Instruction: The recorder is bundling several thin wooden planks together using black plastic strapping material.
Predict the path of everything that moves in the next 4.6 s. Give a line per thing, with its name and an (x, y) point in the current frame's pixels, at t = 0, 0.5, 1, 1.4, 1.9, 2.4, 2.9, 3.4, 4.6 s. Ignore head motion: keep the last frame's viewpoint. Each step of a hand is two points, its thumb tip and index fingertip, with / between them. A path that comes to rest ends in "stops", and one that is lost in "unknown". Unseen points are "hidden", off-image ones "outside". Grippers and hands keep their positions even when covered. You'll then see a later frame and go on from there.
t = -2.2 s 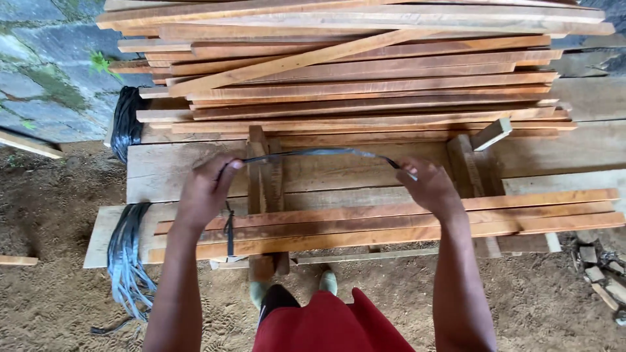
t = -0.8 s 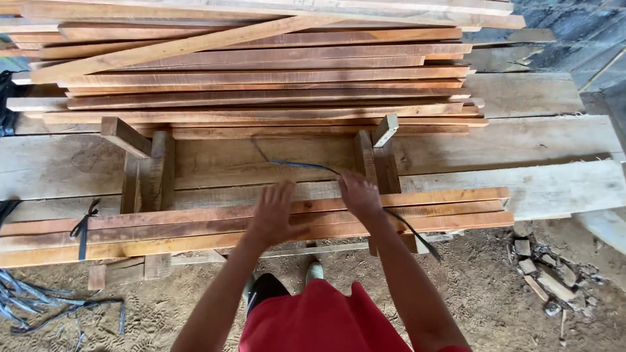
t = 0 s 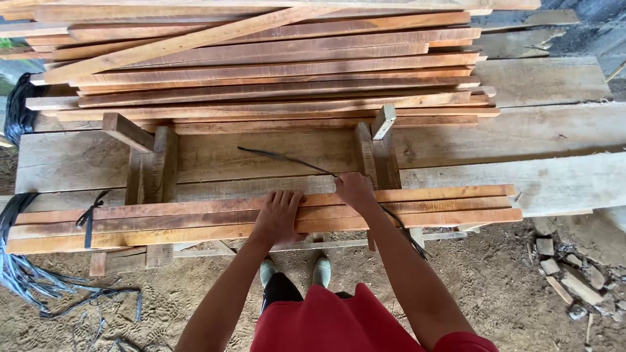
black plastic strap: (335, 175) (339, 188) (380, 208) (378, 206) (352, 238) (357, 244) (363, 242) (351, 195) (346, 190)
left hand: (302, 237)/(301, 193) (315, 268)/(322, 262) (332, 235)/(329, 228) (338, 237)/(338, 233) (342, 262)/(357, 261) (356, 269)/(368, 264) (369, 255)/(372, 255) (350, 177)/(350, 183) (351, 164)/(347, 176)
right hand: (337, 180)/(342, 188) (342, 182)/(342, 186) (341, 186)/(346, 196) (339, 181)/(343, 185) (345, 167)/(351, 176) (372, 206)/(369, 200) (374, 164)/(372, 164) (351, 167)/(344, 165) (352, 164)/(350, 158)

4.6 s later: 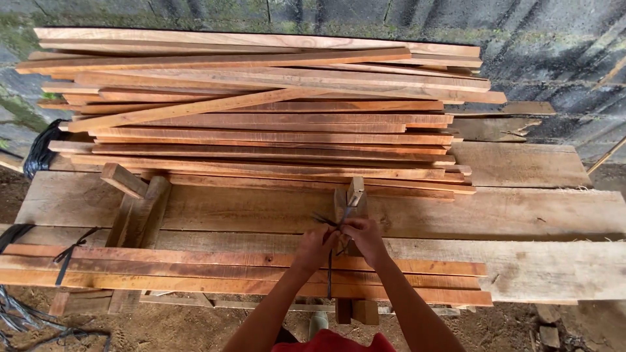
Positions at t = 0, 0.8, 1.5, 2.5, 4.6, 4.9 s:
black plastic strap: (331, 256) (330, 269) (337, 262) (338, 264) (343, 265) (347, 261)
left hand: (337, 231)/(332, 243) (334, 242)/(334, 250) (335, 235)/(336, 243) (328, 233)/(340, 240) (334, 257)/(341, 264) (341, 259)/(344, 267)
right hand: (340, 229)/(339, 223) (344, 251)/(339, 248) (346, 250)/(341, 245) (345, 215)/(334, 222) (317, 225)/(327, 233) (319, 218)/(331, 229)

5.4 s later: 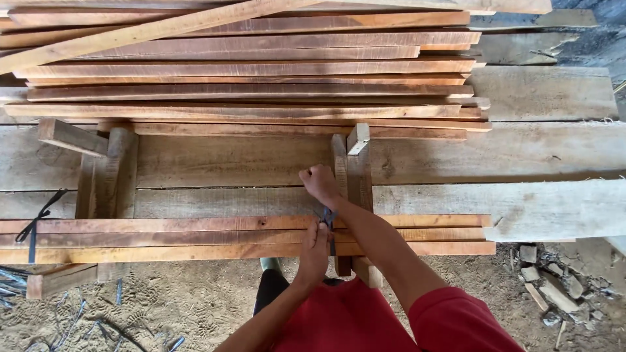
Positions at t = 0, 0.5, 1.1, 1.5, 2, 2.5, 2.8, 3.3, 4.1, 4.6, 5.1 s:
black plastic strap: (330, 223) (330, 233) (331, 236) (325, 228) (328, 231) (330, 234) (330, 231) (331, 226) (330, 221) (331, 225) (330, 229)
left hand: (319, 223)/(331, 234) (325, 237)/(331, 242) (327, 240)/(330, 243) (317, 225)/(322, 231) (309, 182)/(314, 194) (316, 203)/(306, 197) (324, 208)/(326, 216) (331, 207)/(332, 209) (331, 210)/(328, 208) (327, 212)/(331, 207) (327, 216)/(333, 207)
right hand: (302, 172)/(312, 186) (300, 188)/(314, 196) (299, 181)/(312, 196) (338, 156)/(339, 175) (344, 234)/(333, 224) (347, 235)/(326, 225) (345, 233)/(327, 227) (349, 209)/(340, 222) (336, 202)/(336, 186) (335, 211)/(330, 204) (342, 210)/(332, 206)

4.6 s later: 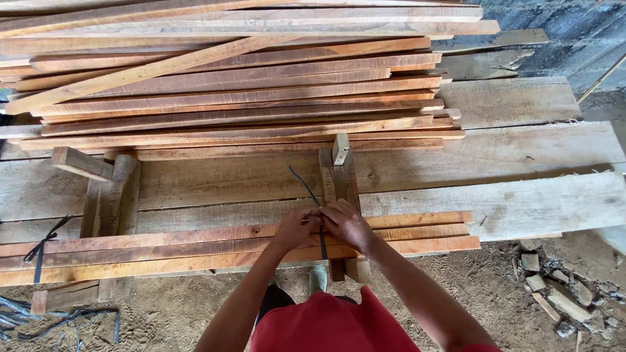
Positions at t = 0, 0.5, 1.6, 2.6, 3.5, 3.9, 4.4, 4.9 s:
bundle of thin wooden planks: (235, 246) (235, 246) (235, 246) (235, 246) (235, 246) (229, 246) (220, 249) (218, 243)
black plastic strap: (322, 231) (322, 234) (321, 230) (324, 221) (321, 242) (297, 242) stops
left hand: (317, 217)/(321, 213) (316, 219)/(322, 211) (321, 218)/(315, 217) (325, 231)/(320, 243) (303, 242)/(300, 236) (203, 242)/(194, 229) (223, 285)/(217, 235) (165, 273)/(167, 229)
right hand: (324, 216)/(320, 209) (331, 214)/(322, 211) (320, 212)/(325, 211) (311, 193)/(318, 198) (296, 195)/(304, 192) (263, 229)/(276, 213) (236, 273)/(225, 229) (296, 263)/(293, 219)

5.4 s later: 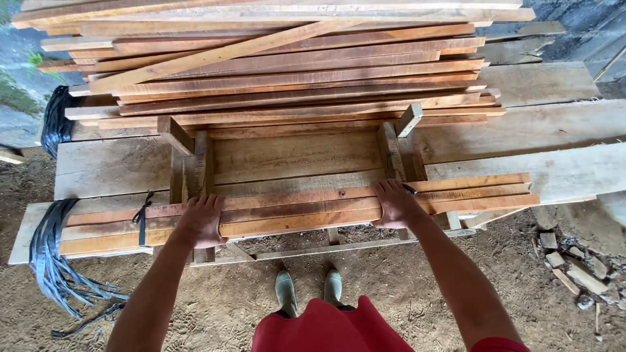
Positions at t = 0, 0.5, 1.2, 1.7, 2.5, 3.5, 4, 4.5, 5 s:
bundle of thin wooden planks: (301, 210) (303, 209) (302, 185) (302, 172) (298, 154) (296, 158) (295, 171) (295, 163) (297, 160)
black plastic strap: (410, 189) (410, 189) (399, 157) (393, 139) (396, 130) hidden hidden (376, 170) (394, 177)
left hand: (224, 242)/(220, 202) (244, 235)/(236, 196) (244, 197)/(237, 185) (238, 193)/(235, 168) (275, 168)/(272, 146) (221, 179)/(218, 152) (218, 190)/(218, 164) (217, 183)/(224, 149) (230, 186)/(229, 150)
right hand: (376, 223)/(373, 183) (360, 223)/(360, 183) (360, 191)/(362, 169) (363, 181)/(365, 154) (324, 162)/(327, 138) (380, 163)/(378, 135) (383, 175)/(379, 146) (379, 167)/(375, 133) (378, 171)/(374, 136)

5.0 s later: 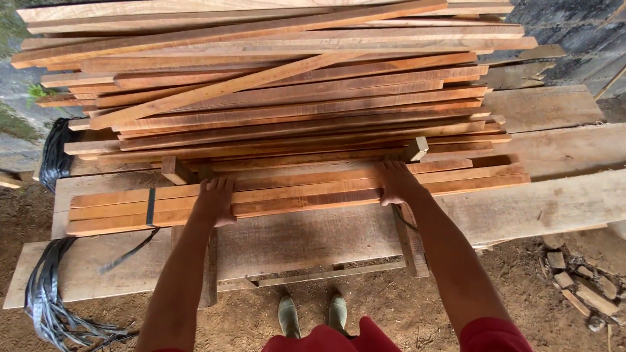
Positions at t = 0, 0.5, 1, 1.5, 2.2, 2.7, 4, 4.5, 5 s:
bundle of thin wooden planks: (301, 190) (305, 192) (302, 193) (301, 194) (301, 190) (300, 188) (307, 207) (308, 209) (305, 220)
black plastic strap: (404, 218) (400, 184) (396, 181) hidden hidden hidden (412, 192) (412, 192) (409, 205)
left hand: (233, 219)/(233, 182) (267, 212)/(270, 173) (256, 219)/(257, 180) (229, 222)/(221, 184) (227, 210)/(233, 189) (223, 210)/(232, 184) (298, 224)/(293, 196) (298, 223)/(293, 197) (298, 237)/(298, 199)
right hand: (385, 203)/(380, 167) (335, 211)/(338, 164) (352, 207)/(350, 165) (375, 209)/(374, 167) (380, 199)/(375, 166) (380, 193)/(373, 161) (328, 222)/(332, 193) (330, 223)/(332, 195) (328, 236)/(327, 195)

